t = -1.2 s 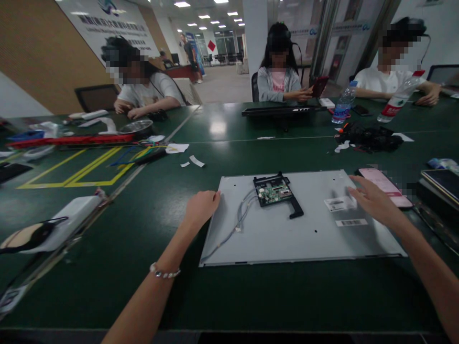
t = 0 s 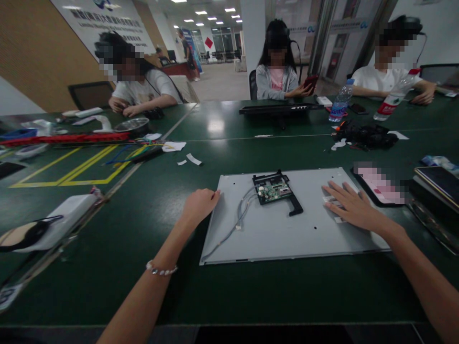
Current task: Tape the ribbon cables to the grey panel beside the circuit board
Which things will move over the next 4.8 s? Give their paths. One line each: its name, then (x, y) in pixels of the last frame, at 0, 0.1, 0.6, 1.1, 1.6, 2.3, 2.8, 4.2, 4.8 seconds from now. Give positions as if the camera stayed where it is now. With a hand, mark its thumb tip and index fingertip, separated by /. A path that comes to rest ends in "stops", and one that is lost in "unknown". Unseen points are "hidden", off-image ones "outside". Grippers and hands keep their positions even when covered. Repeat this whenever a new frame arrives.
circuit board in black bracket with cables: (273, 191) (273, 191) (274, 190) (283, 198) (284, 199) (286, 205) stops
short white tape piece: (182, 162) (182, 162) (182, 162) (182, 162) (182, 162) (182, 162) hidden (184, 181) hidden
left hand: (220, 193)/(214, 205) (219, 191)/(213, 204) (269, 204)/(261, 171) (276, 212)/(272, 177) (278, 214)/(273, 178) (277, 221)/(275, 181) (205, 161)/(193, 153) (183, 184)/(184, 178) (189, 182)/(188, 181)

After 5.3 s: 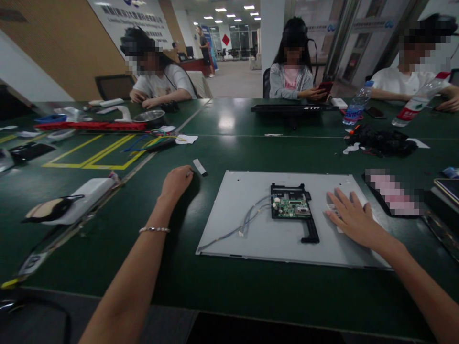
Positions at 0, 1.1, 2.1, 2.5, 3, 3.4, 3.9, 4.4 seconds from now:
long white tape strip: (199, 166) (199, 166) (199, 166) (199, 166) (199, 166) (199, 166) (203, 169) (250, 167)
left hand: (191, 173)/(193, 171) (290, 179)/(292, 178) (295, 188)/(297, 189) (293, 188)/(295, 188) (252, 157)/(251, 157) (196, 164)/(189, 156) (199, 166)/(201, 161) (245, 158)/(246, 158)
right hand: (330, 212)/(329, 195) (301, 217)/(302, 179) (301, 217)/(303, 180) (300, 217)/(302, 180) (312, 198)/(312, 175) (310, 197)/(308, 178) (310, 197)/(306, 178) (300, 216)/(294, 190)

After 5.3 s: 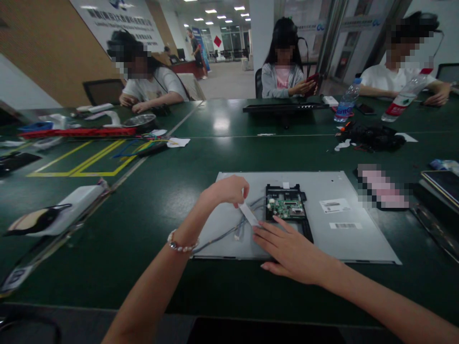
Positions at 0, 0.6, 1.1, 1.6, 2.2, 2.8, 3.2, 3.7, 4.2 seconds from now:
grey metal panel: (288, 215) (288, 215) (288, 215) (288, 215) (288, 215) (286, 216) (281, 214) (256, 214) (230, 215)
long white tape strip: (249, 214) (250, 216) (250, 216) (247, 218) (245, 219) (120, 214) stops
left hand: (239, 202)/(244, 202) (244, 208)/(251, 212) (250, 215)/(252, 208) (245, 211)/(247, 211) (250, 207)/(248, 191) (234, 194)/(229, 179) (229, 185)/(222, 176) (263, 205)/(254, 183) (288, 245)/(281, 215)
right hand: (261, 268)/(253, 241) (261, 267)/(251, 241) (261, 265)/(251, 243) (262, 262)/(252, 245) (295, 214)/(286, 199) (335, 197)/(337, 187) (332, 195)/(332, 188) (307, 208)/(305, 193) (296, 239)/(287, 205)

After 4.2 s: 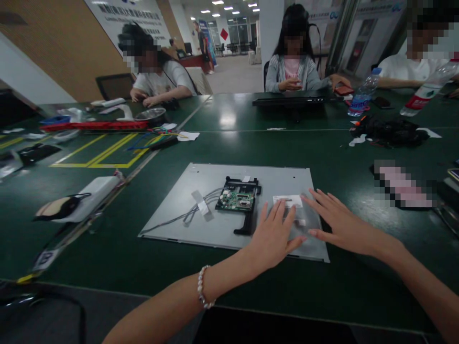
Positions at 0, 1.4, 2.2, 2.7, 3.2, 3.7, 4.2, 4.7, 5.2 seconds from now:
grey metal panel: (242, 207) (204, 197) (195, 194) (191, 191) stops
circuit board in black bracket with cables: (238, 197) (238, 197) (238, 197) (188, 182) (188, 174) (187, 165) stops
left hand: (305, 239)/(296, 208) (278, 217)/(252, 192) (260, 212)/(242, 190) (211, 174)/(207, 174) (202, 173)/(193, 172) (200, 164)/(189, 164) (202, 156)/(198, 155) (167, 174)/(156, 174) (146, 156)/(147, 152)
right hand: (312, 233)/(303, 199) (295, 246)/(283, 213) (294, 249)/(280, 217) (253, 253)/(238, 232) (234, 246)/(225, 229) (235, 242)/(226, 226) (233, 240)/(223, 224) (232, 241)/(221, 225) unknown

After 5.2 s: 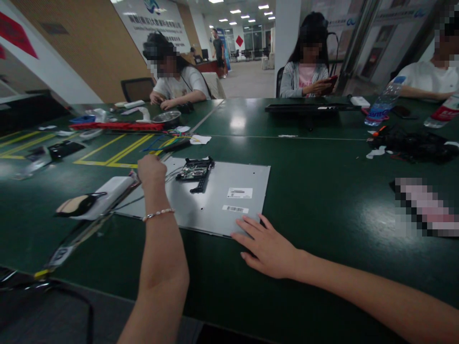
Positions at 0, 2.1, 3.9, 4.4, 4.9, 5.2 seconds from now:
grey metal panel: (201, 196) (207, 200) hidden (261, 221) (288, 217) (297, 215)
left hand: (161, 159)/(162, 155) (189, 162)/(172, 164) unknown

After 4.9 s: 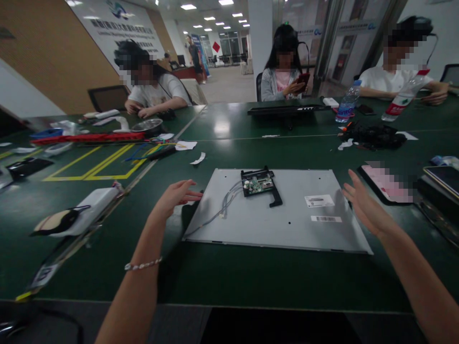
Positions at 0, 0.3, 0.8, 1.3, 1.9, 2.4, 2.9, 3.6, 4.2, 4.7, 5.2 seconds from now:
grey metal panel: (275, 207) (283, 205) (288, 206) (292, 204) stops
circuit board in black bracket with cables: (259, 183) (259, 183) (259, 183) (259, 183) (274, 184) (289, 193) (294, 193) (295, 194) (293, 194) stops
left hand: (194, 180)/(197, 185) (204, 183)/(203, 182) (211, 184)/(210, 180) (215, 185)/(214, 182) (214, 186)/(215, 182) (216, 186)/(217, 183) (219, 183)/(222, 177) (286, 212)/(285, 179) (284, 210)/(282, 176) (282, 208)/(280, 175) (280, 205)/(279, 175)
right hand: (355, 180)/(352, 173) (342, 184)/(353, 171) (335, 193)/(345, 172) (328, 191)/(327, 178) (285, 187)/(282, 185) (302, 198)/(300, 196) (305, 202)/(305, 198) (306, 202)/(307, 198) (305, 207)/(303, 179) (306, 203)/(303, 177) (305, 203)/(303, 178)

